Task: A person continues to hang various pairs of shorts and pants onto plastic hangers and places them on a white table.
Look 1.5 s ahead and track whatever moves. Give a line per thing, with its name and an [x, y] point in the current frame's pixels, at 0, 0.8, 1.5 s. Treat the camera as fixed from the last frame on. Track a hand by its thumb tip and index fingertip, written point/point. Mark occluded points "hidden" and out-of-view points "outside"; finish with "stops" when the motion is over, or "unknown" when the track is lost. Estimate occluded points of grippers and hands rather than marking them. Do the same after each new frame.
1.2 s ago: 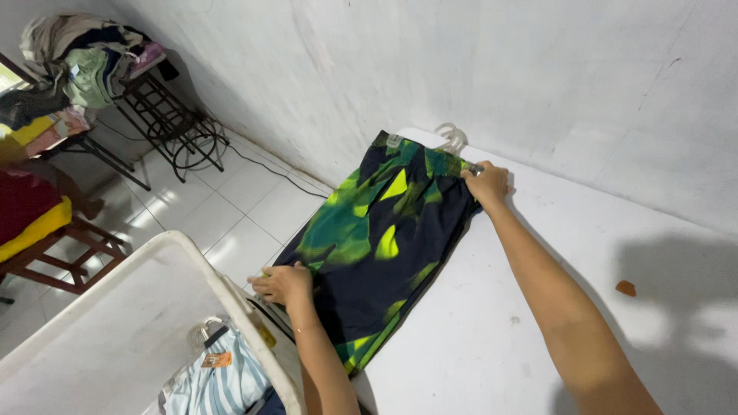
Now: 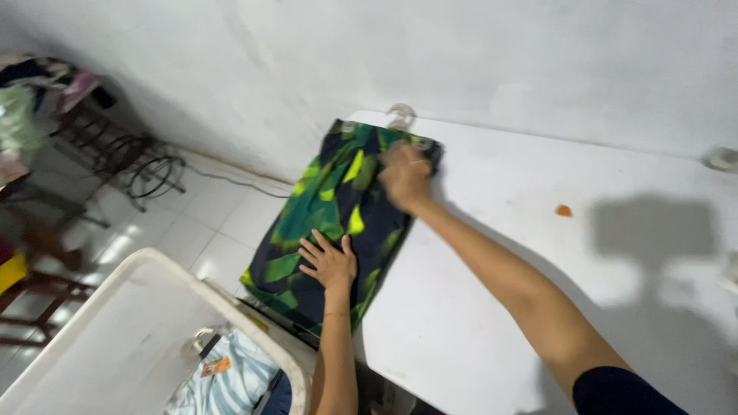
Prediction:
left hand: [345, 237]/[315, 234] [556, 366]/[530, 313] outside
right hand: [386, 171]/[388, 160] [547, 360]/[541, 329] outside

